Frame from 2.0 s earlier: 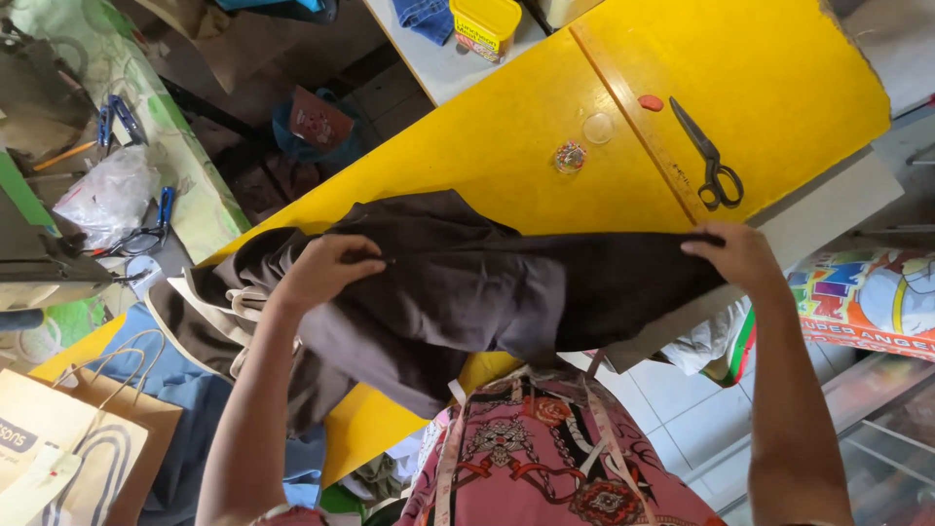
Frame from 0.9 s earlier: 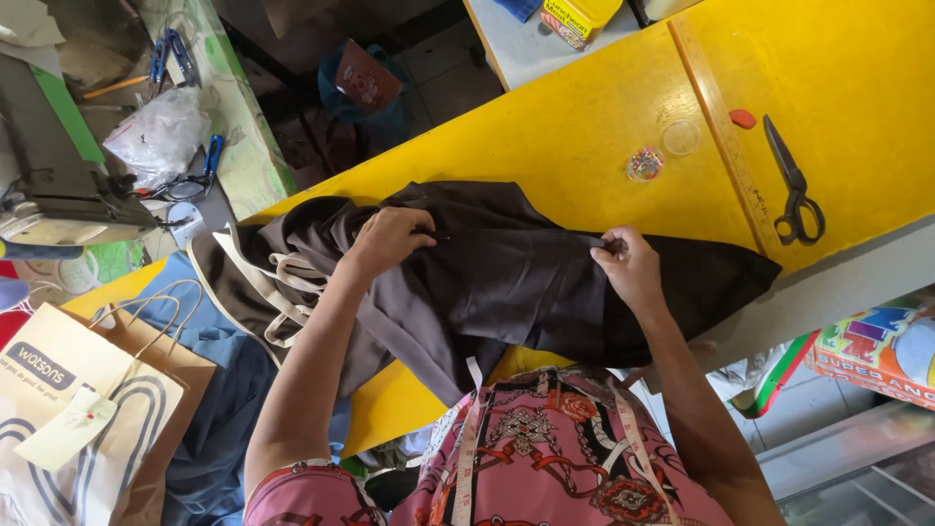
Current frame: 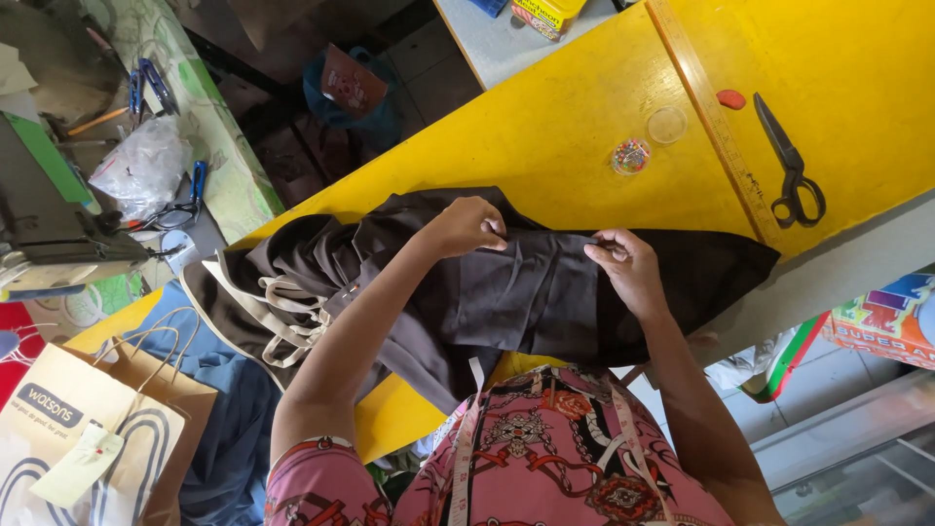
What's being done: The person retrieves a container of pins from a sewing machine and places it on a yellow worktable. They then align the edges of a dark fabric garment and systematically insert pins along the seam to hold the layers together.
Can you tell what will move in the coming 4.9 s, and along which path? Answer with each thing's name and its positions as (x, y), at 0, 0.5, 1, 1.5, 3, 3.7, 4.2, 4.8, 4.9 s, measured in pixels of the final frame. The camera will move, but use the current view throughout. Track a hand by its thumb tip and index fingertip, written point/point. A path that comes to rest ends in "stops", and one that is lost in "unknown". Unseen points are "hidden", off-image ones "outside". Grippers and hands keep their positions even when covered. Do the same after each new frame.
right hand: (586, 250)/(594, 242) (590, 250)/(598, 237) (638, 158)/(636, 147) (642, 153)/(645, 155) (523, 241)/(521, 250) (520, 244)/(522, 242) (517, 249)/(516, 241) (510, 255)/(520, 240) (510, 254)/(519, 239)

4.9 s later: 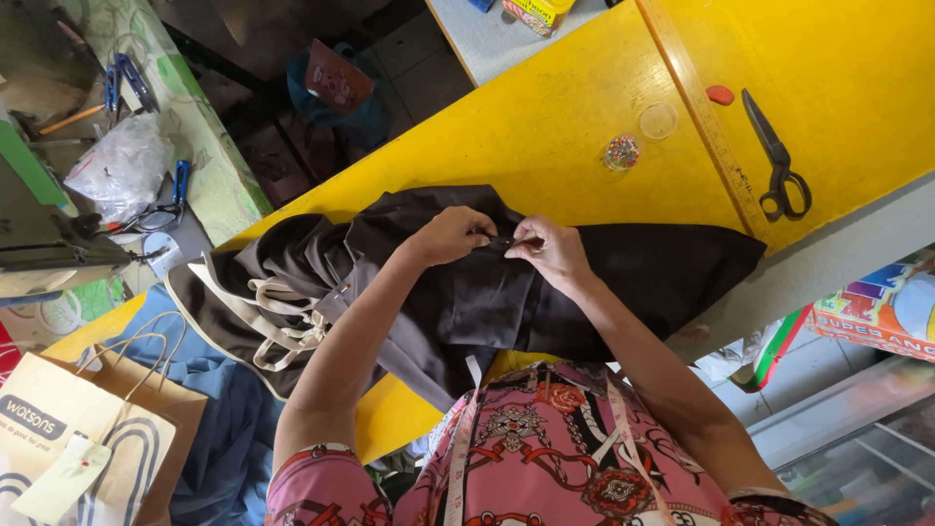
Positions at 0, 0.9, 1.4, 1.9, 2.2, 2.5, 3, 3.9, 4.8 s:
dark brown garment: (459, 283) (466, 283) (471, 282) (472, 281) (475, 280) (476, 280) (478, 279) (472, 281) (467, 282)
left hand: (492, 238)/(498, 234) (565, 235)/(558, 226) (574, 230)/(573, 225) (578, 227)/(579, 225) stops
right hand: (506, 252)/(515, 237) (576, 252)/(586, 238) (584, 248)/(590, 236) (590, 238)/(597, 232) (591, 235)/(602, 222) (591, 232)/(594, 225) (587, 235)/(595, 228) (606, 211)/(611, 205) (628, 148)/(632, 144)

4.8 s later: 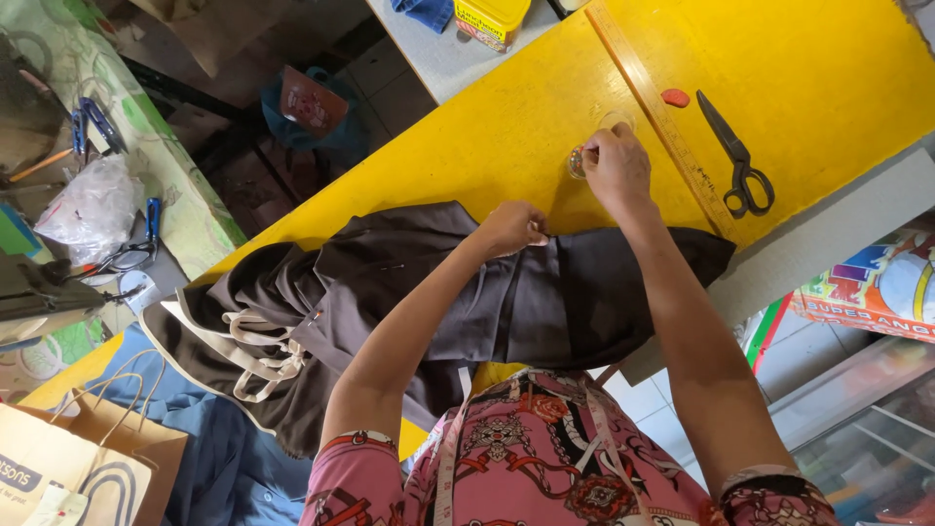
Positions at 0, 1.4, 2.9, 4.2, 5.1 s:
left hand: (548, 242)/(551, 236) (546, 239)/(545, 234) (547, 239)/(546, 233) (542, 243)/(547, 237) (487, 263)/(484, 252)
right hand: (587, 154)/(590, 151) (560, 247)/(563, 246) (569, 247)/(568, 247) (561, 243)/(562, 242) (693, 259)/(708, 238)

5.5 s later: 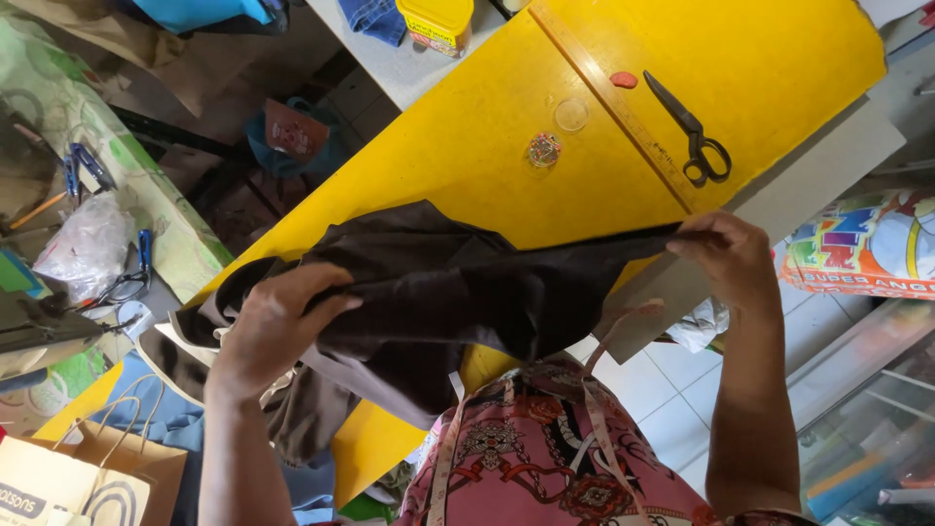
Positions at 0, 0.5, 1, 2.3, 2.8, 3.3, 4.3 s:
dark brown garment: (416, 310) (401, 314) (410, 306) (404, 305) (405, 305) (402, 305) (395, 303)
left hand: (355, 306)/(354, 282) (387, 300)/(380, 291) (505, 253)/(508, 245) (492, 251)/(491, 247) (490, 250)/(491, 238) (495, 240)/(494, 236) (492, 239)/(492, 236)
right hand: (672, 246)/(676, 233) (606, 232)/(610, 218) (618, 237)/(628, 227) (623, 231)/(634, 226) (623, 229)/(632, 226) (609, 216)/(613, 206) (552, 148)/(553, 145)

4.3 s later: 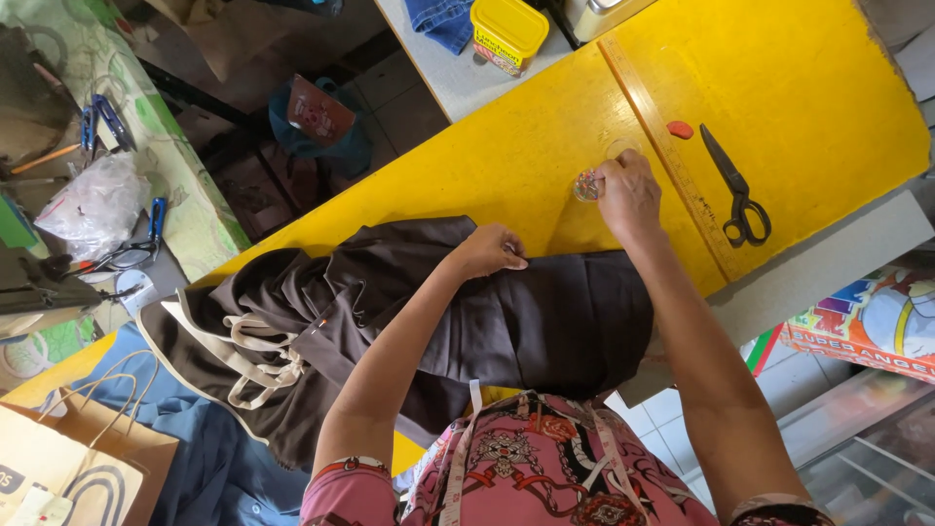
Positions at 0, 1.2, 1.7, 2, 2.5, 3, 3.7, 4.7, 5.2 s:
sewing pin: hidden (598, 183) (556, 274) (561, 279) (536, 263) (531, 261) (534, 261) hidden hidden
left hand: (528, 265)/(528, 261) (527, 266)/(526, 262) (531, 264)/(528, 259) (530, 265)/(528, 260) (529, 264)/(527, 258) (526, 265)/(527, 259) (527, 266)/(530, 262) (550, 267)/(549, 256) (580, 265)/(583, 253)
right hand: (600, 183)/(601, 180) (605, 191)/(611, 186) (559, 272)/(561, 265) (574, 285)/(572, 285) (550, 269)/(544, 268) (546, 269)/(538, 268) (542, 264)/(544, 261) (651, 257)/(665, 252) (658, 270)/(668, 260)

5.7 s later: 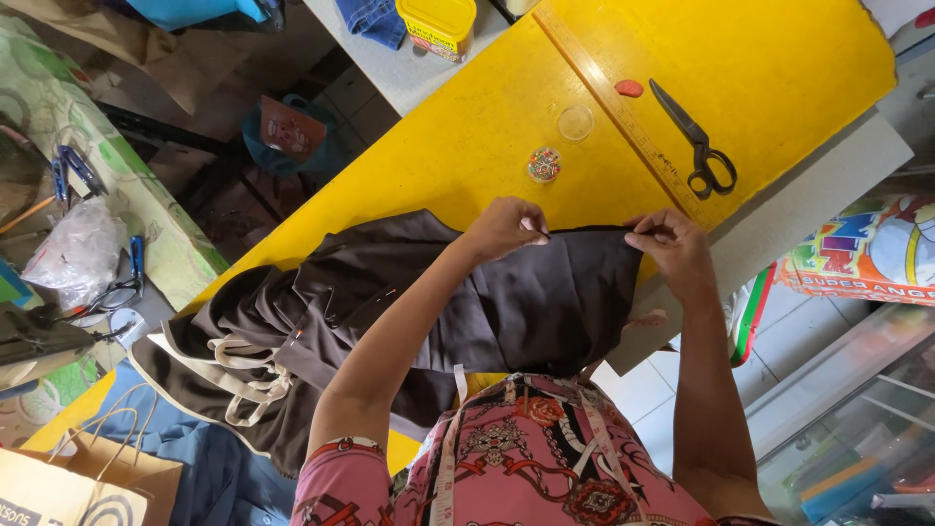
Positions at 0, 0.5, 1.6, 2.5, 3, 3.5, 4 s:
right hand: (623, 238)/(637, 235) (622, 233)/(638, 233) (548, 159)/(550, 153) (567, 241)/(569, 232) (563, 235)/(560, 237) (559, 233)/(558, 238) (555, 231)/(555, 236)

